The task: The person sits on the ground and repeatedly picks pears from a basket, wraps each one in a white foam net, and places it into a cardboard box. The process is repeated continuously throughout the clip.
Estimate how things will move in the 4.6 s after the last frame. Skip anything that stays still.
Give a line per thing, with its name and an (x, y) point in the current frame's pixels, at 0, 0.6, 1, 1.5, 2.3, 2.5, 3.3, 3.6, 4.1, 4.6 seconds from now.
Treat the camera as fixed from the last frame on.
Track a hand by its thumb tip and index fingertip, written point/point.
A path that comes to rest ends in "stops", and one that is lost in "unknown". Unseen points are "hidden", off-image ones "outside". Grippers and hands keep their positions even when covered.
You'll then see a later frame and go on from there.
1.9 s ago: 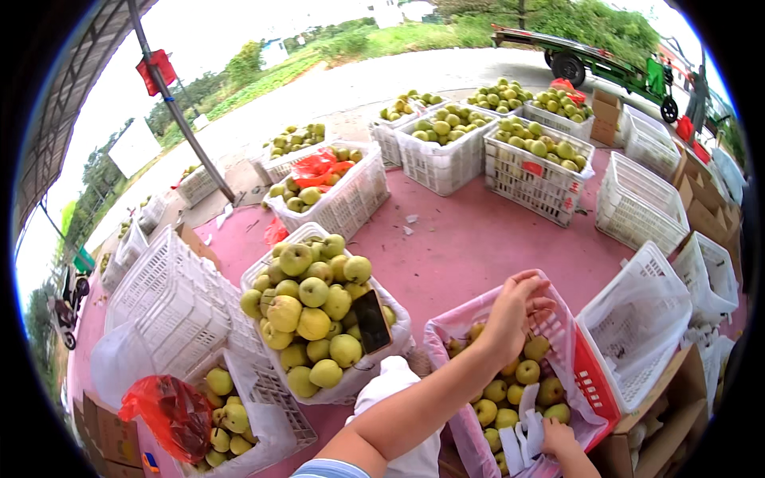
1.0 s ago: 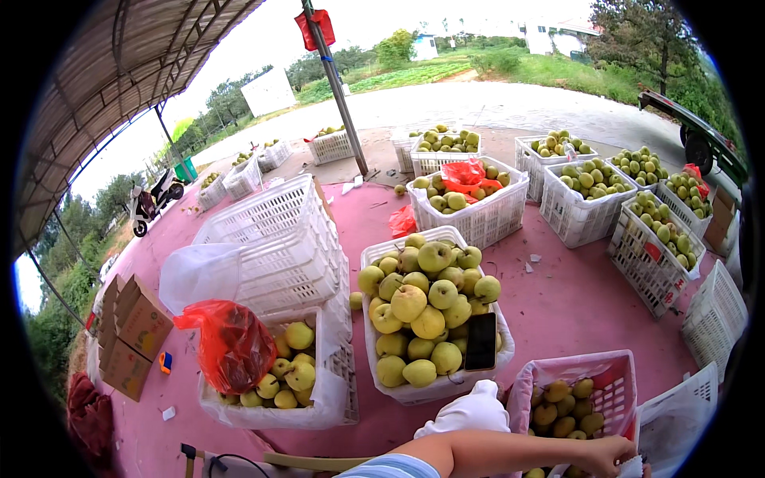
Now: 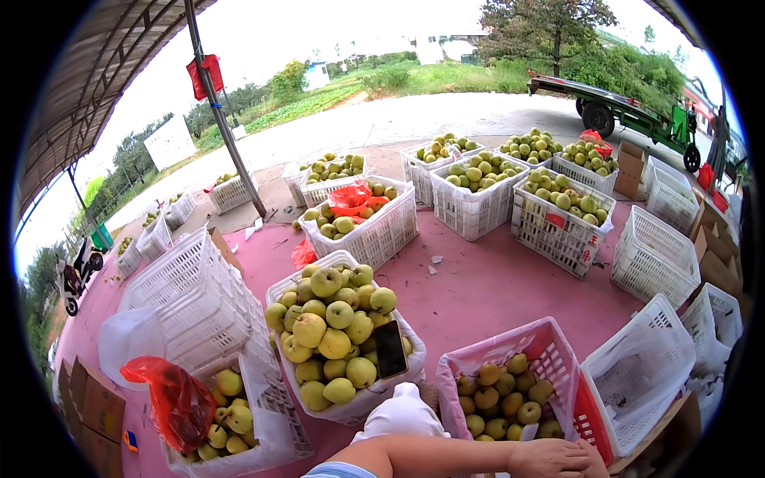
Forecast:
white foam net sleeve: (582, 432) (573, 438) (545, 444) (538, 384) (535, 372) (537, 364) (497, 415) stops
left hand: outside/(584, 474) (549, 460)/(558, 450) (524, 457)/(534, 450) (537, 407)/(538, 403) (531, 391)/(517, 390) (534, 385)/(516, 384) (496, 434)/(492, 429) (493, 437)/(488, 432) stops
right hand: (572, 456)/(570, 444) (576, 444)/(582, 439) (556, 442)/(564, 431) outside (517, 453)/(522, 434) (509, 453)/(524, 430) outside/(516, 473) outside stops

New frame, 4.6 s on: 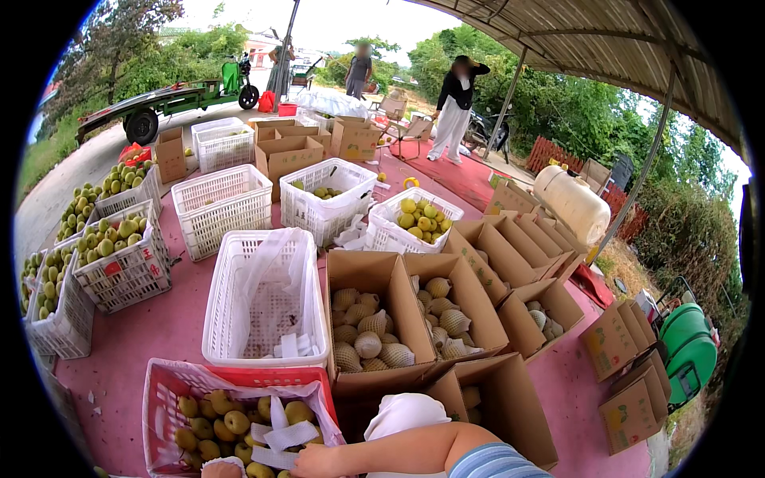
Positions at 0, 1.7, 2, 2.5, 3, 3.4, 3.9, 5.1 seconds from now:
white foam net sleeve: (224, 465) (130, 398) (128, 400) (137, 400) (182, 411) (230, 435) (300, 444) (228, 416)
yellow-green pear: hidden (314, 442) (314, 442) (311, 441) (270, 438) (248, 423) (268, 465) (237, 430)
white foam net sleeve: (292, 436) (292, 436) (272, 411) (281, 414) stops
left hand: (244, 474)/(239, 473) (118, 400)/(124, 393) (119, 400)/(125, 394) (136, 401)/(145, 396) (187, 415)/(193, 408) (236, 425)/(253, 416) outside/(263, 433) (203, 426)/(219, 411)
right hand: outside (336, 443)/(325, 438) (311, 421)/(293, 408) (330, 448)/(300, 434) (293, 453)/(267, 419) (255, 393)/(250, 408) (251, 410)/(243, 433) (258, 454)/(225, 400)

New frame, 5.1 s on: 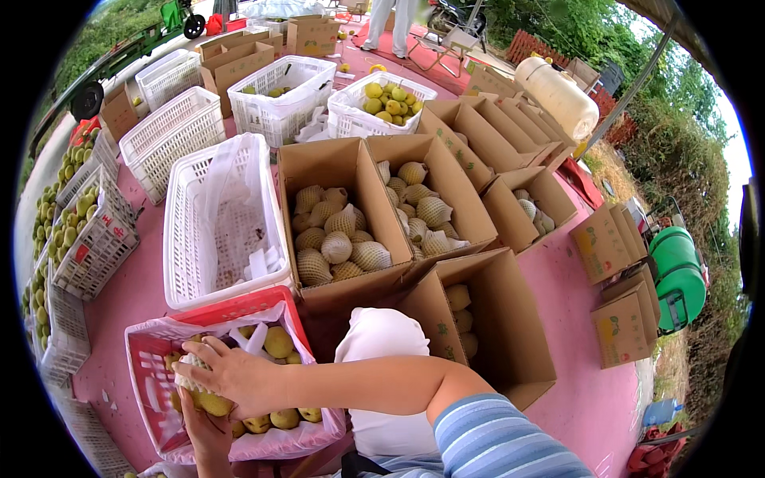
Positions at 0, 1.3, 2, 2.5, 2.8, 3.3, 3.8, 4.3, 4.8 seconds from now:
white foam net sleeve: (197, 370) (327, 221) (335, 247) stops
yellow-green pear: (208, 386) (326, 221) (335, 247) stops
white foam net sleeve: (259, 347) (259, 347) (257, 347) (231, 360) (208, 356) (213, 355) (219, 365) (235, 380) (210, 391)
left hand: (176, 392)/(189, 368) (146, 367)/(162, 347) (108, 392)/(113, 375) (196, 378)/(201, 365) (191, 393)/(197, 384) (219, 378)/(213, 370) (213, 395)/(191, 366) (268, 410)/(254, 404) (236, 410)/(236, 404)
right hand: (231, 411)/(179, 359) (312, 205)/(328, 203) (257, 333)/(240, 325) (225, 361)/(218, 352) (208, 407)/(211, 360) (231, 379)/(223, 358) (235, 378)/(226, 360) (235, 370)/(237, 362) (209, 404)/(207, 398)

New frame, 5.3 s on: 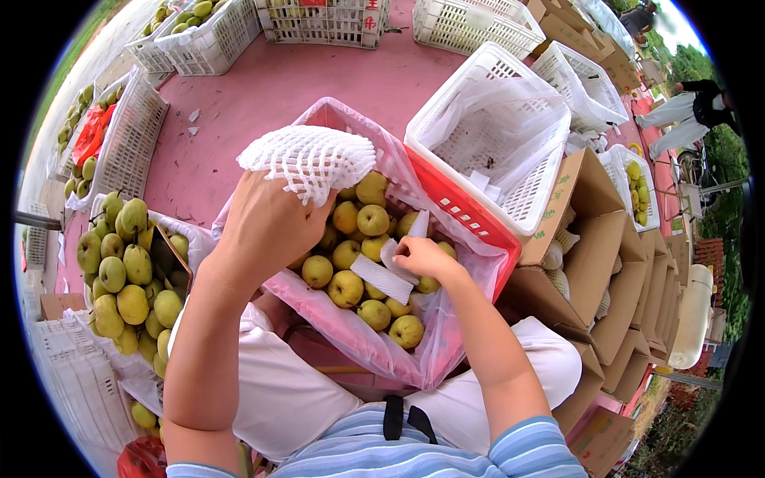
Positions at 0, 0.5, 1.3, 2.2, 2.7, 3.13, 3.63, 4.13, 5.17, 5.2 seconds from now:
white foam net sleeve: (308, 158) (270, 140) (258, 144) (402, 208) (414, 212) (421, 196) (402, 130) (405, 131) (404, 165) (419, 171)
yellow-green pear: hidden hidden (393, 246) (414, 243) (423, 245) (389, 237) (371, 172) (343, 119) (346, 132) (358, 135)
left hand: (336, 187)/(332, 177) (348, 179)/(306, 196) (340, 159)/(297, 190) (407, 211)/(422, 216) (384, 235)/(400, 234) (357, 234)/(371, 213) (306, 162)/(328, 135) (321, 104)/(343, 98) (344, 130)/(328, 94) (349, 136)/(335, 95)
right hand: (393, 259)/(399, 247) (354, 268)/(357, 241) (405, 232)/(377, 252) (442, 233)/(397, 243) (470, 263)/(445, 241) (427, 250)/(404, 234) (417, 267)/(416, 194) (448, 254)/(451, 238) (434, 276)/(441, 276) (430, 276)/(438, 277)

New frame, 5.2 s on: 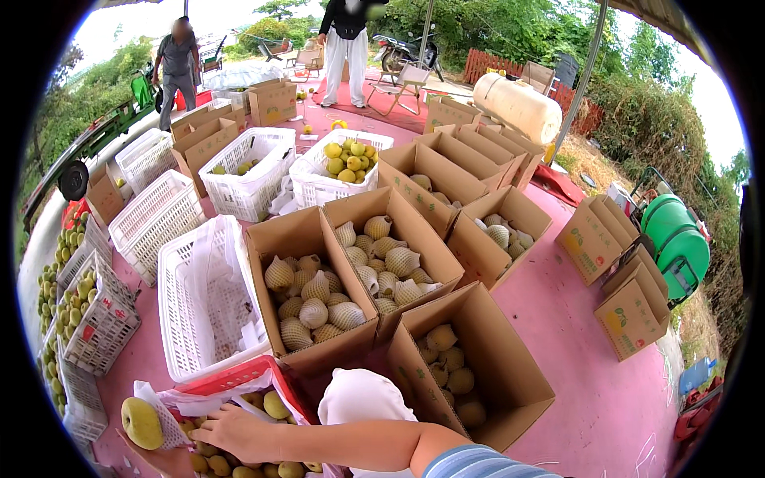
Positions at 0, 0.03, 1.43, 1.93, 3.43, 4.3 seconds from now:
white foam net sleeve: (161, 416) (163, 414) (153, 434) (163, 421) (180, 421) outside
yellow-green pear: (142, 423) (144, 422) (131, 437) (143, 421) (159, 421) outside
open cardboard box with pears: (469, 364) (469, 364) (469, 364) (459, 365) (508, 366) hidden
left hand: (135, 428)/(124, 413) (136, 430)/(124, 413) (117, 445)/(123, 418) (124, 423)/(133, 405) (138, 424)/(150, 403) unknown
right hand: (214, 448)/(221, 443) (214, 449)/(222, 444) (426, 338)/(429, 307) (512, 340)/(524, 336) (552, 380)/(565, 375) (315, 325)/(306, 293)

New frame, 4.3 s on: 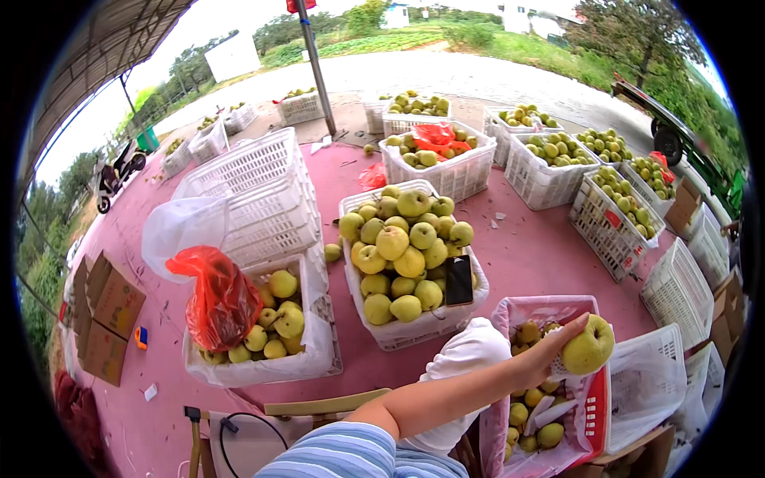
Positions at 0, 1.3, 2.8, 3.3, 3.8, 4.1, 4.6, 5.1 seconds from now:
white foam net sleeve: (564, 361) hidden (589, 378) (575, 360) (573, 355) (563, 341) (565, 354) (604, 357)
yellow-green pear: (587, 344) (526, 352) (601, 364) (585, 347) (584, 345) (576, 329) (577, 342) (609, 335)
left hand: (583, 316)/(599, 332) (516, 329)/(547, 336) (610, 340)/(611, 363) (593, 325)/(594, 345) (592, 323)/(590, 342) (583, 311)/(584, 323) (587, 325)/(586, 339) (610, 305)/(617, 329)
right hand: outside (567, 398)/(577, 386) unknown

